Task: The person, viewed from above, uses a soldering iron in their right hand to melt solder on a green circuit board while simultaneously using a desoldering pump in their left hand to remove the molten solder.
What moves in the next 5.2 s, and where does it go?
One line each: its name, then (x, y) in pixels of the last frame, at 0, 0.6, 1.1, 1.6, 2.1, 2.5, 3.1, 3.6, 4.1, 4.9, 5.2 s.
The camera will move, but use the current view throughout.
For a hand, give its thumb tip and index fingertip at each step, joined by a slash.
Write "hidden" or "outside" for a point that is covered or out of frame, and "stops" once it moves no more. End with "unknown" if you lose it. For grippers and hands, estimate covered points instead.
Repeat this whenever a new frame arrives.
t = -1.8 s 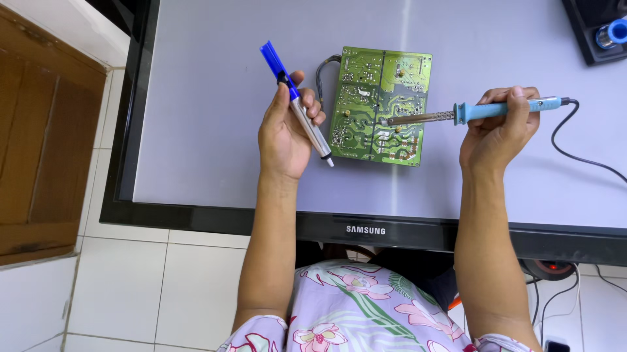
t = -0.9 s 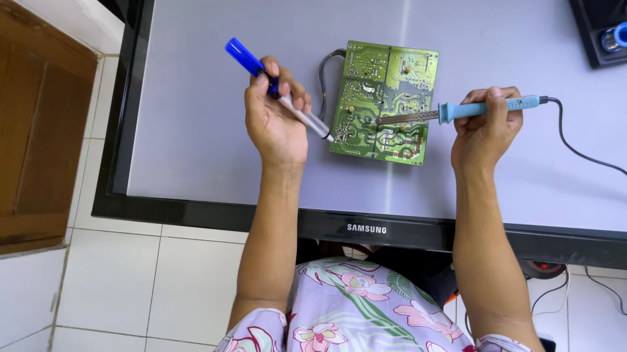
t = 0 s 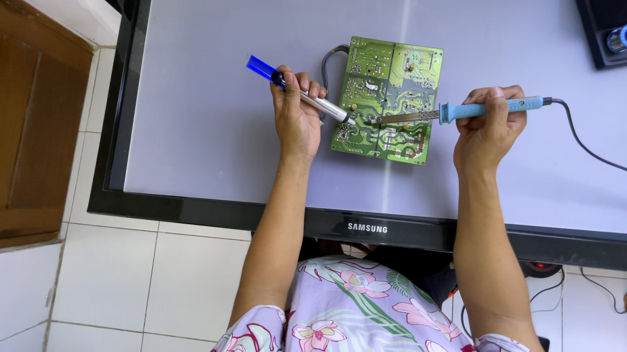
blue and silver desoldering pump: (302, 94) (304, 94) (309, 97) (310, 96) (360, 93) (369, 91) (364, 90) (324, 76) (300, 79) (346, 94) (326, 98)
light blue soldering iron: (457, 112) (457, 113) (457, 113) (462, 98) (423, 101) (425, 101) (440, 92) (465, 84) (467, 105) (460, 112) (467, 111)
left hand: (288, 75)/(290, 74) (292, 76)/(294, 78) (287, 77)/(292, 81) (286, 76)/(291, 76) (346, 81)/(350, 73) (356, 77)/(362, 72) (346, 74)/(348, 70) (323, 63)/(325, 48) (310, 68)/(303, 58) (361, 94)/(357, 89) (338, 96)/(337, 94)
right hand: (495, 89)/(488, 106) (494, 91)/(493, 107) (496, 91)/(492, 106) (510, 93)/(498, 96) (431, 132)/(429, 125) (437, 129)/(433, 126) (441, 127)/(441, 120) (483, 112)/(467, 112) (547, 101)/(496, 110) (539, 104)/(487, 116) (546, 105)/(494, 115)

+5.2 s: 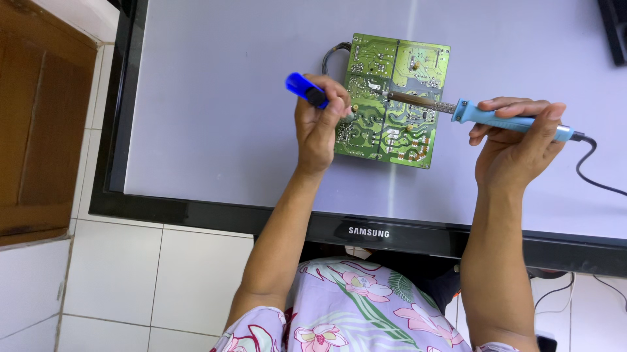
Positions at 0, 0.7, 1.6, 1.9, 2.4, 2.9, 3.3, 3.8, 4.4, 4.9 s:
blue and silver desoldering pump: (324, 102) (334, 98) (339, 98) (356, 100) (304, 92) (295, 92) (279, 91) (284, 79) (296, 87) (294, 88)
light blue soldering iron: (473, 113) (481, 111) (476, 110) (468, 108) (470, 107) (468, 115) (470, 116) (474, 117) (464, 122) (464, 124)
left hand: (337, 99)/(336, 97) (348, 97)/(347, 95) (353, 99)/(351, 97) (371, 108)/(375, 108) (288, 62)/(296, 69) (249, 64)/(285, 76) (224, 64)/(271, 97) (255, 57)/(270, 61) (294, 69)/(293, 67) (286, 72)/(286, 66)
right hand: (559, 108)/(502, 118) (571, 107)/(511, 116) (563, 106)/(505, 116) (551, 101)/(496, 113) (553, 97)/(499, 108) (551, 96)/(496, 114) (556, 97)/(500, 113) (559, 95)/(504, 114) (541, 95)/(491, 118) (537, 96)/(487, 120)

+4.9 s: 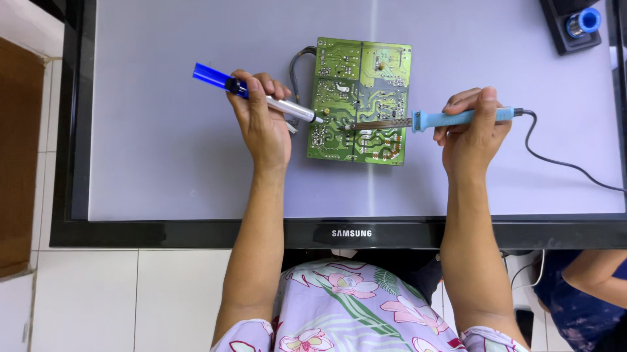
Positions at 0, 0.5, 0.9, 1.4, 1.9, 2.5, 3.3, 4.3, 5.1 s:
blue and silver desoldering pump: (261, 97) (252, 98) (254, 99) (263, 97) (265, 99) (264, 98) (269, 100) (292, 76) (290, 75)
left hand: (250, 82)/(250, 75) (242, 91)/(248, 84) (245, 88)/(251, 85) (256, 84)/(259, 80) (261, 84)/(263, 80) (259, 82)/(262, 82) (255, 78)/(266, 85) (285, 49)/(292, 56) (286, 49)/(292, 58)
right hand: (492, 90)/(450, 115) (485, 94)/(450, 115) (478, 97)/(450, 119) (482, 92)/(451, 115) (485, 89)/(451, 113) (486, 89)/(451, 112) (485, 88)/(450, 113) (486, 83)/(452, 110) (488, 81)/(452, 110)

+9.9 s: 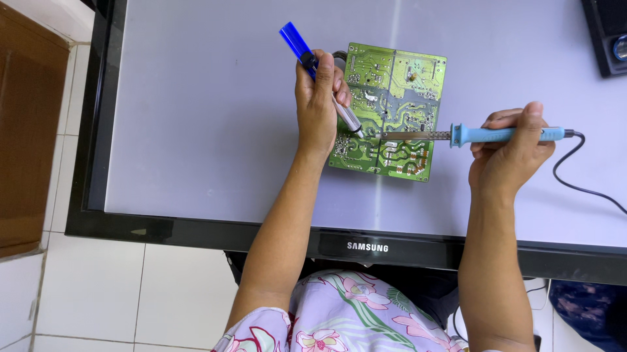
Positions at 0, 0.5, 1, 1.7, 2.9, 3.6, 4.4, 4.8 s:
blue and silver desoldering pump: (323, 83) (296, 80) (310, 85) (320, 84) stops
left hand: (326, 59)/(330, 64) (253, 56)/(292, 73) (300, 62)/(315, 50) (317, 57)/(316, 57) (320, 57)/(320, 58) stops
right hand: (539, 104)/(495, 131) (553, 111)/(507, 131) (545, 111)/(504, 130) (533, 106)/(494, 132) (537, 102)/(494, 130) stops

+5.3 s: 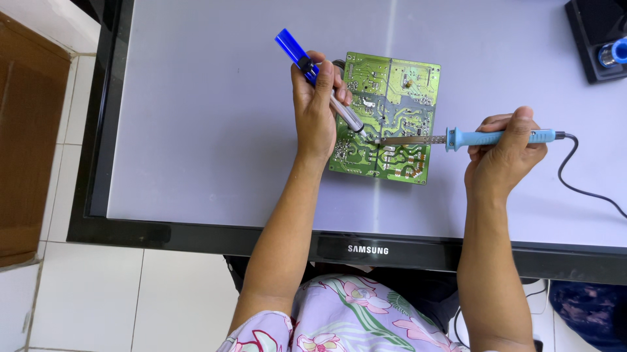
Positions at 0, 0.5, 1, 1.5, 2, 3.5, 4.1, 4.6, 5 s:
blue and silver desoldering pump: (324, 87) (323, 87) (326, 87) (327, 88) (331, 89) (321, 96) (335, 113) (364, 116) (366, 117)
light blue soldering iron: (463, 139) (463, 138) (463, 138) (463, 139) (463, 139) (479, 135) (440, 111) (436, 114) (437, 116)
left hand: (328, 67)/(325, 63) (326, 66)/(326, 65) (328, 67)/(328, 66) (329, 68)/(329, 69) (335, 70)/(336, 70) (291, 61)/(307, 58) (281, 70)/(313, 110) (312, 70)/(338, 114) (313, 74)/(340, 117)
right hand: (528, 109)/(489, 134) (527, 109)/(489, 135) (529, 108)/(488, 134) (528, 108)/(488, 134) (526, 109)/(488, 135) (559, 117)/(510, 133) (446, 134)/(441, 133) (434, 150)/(434, 140) (437, 149)/(437, 143)

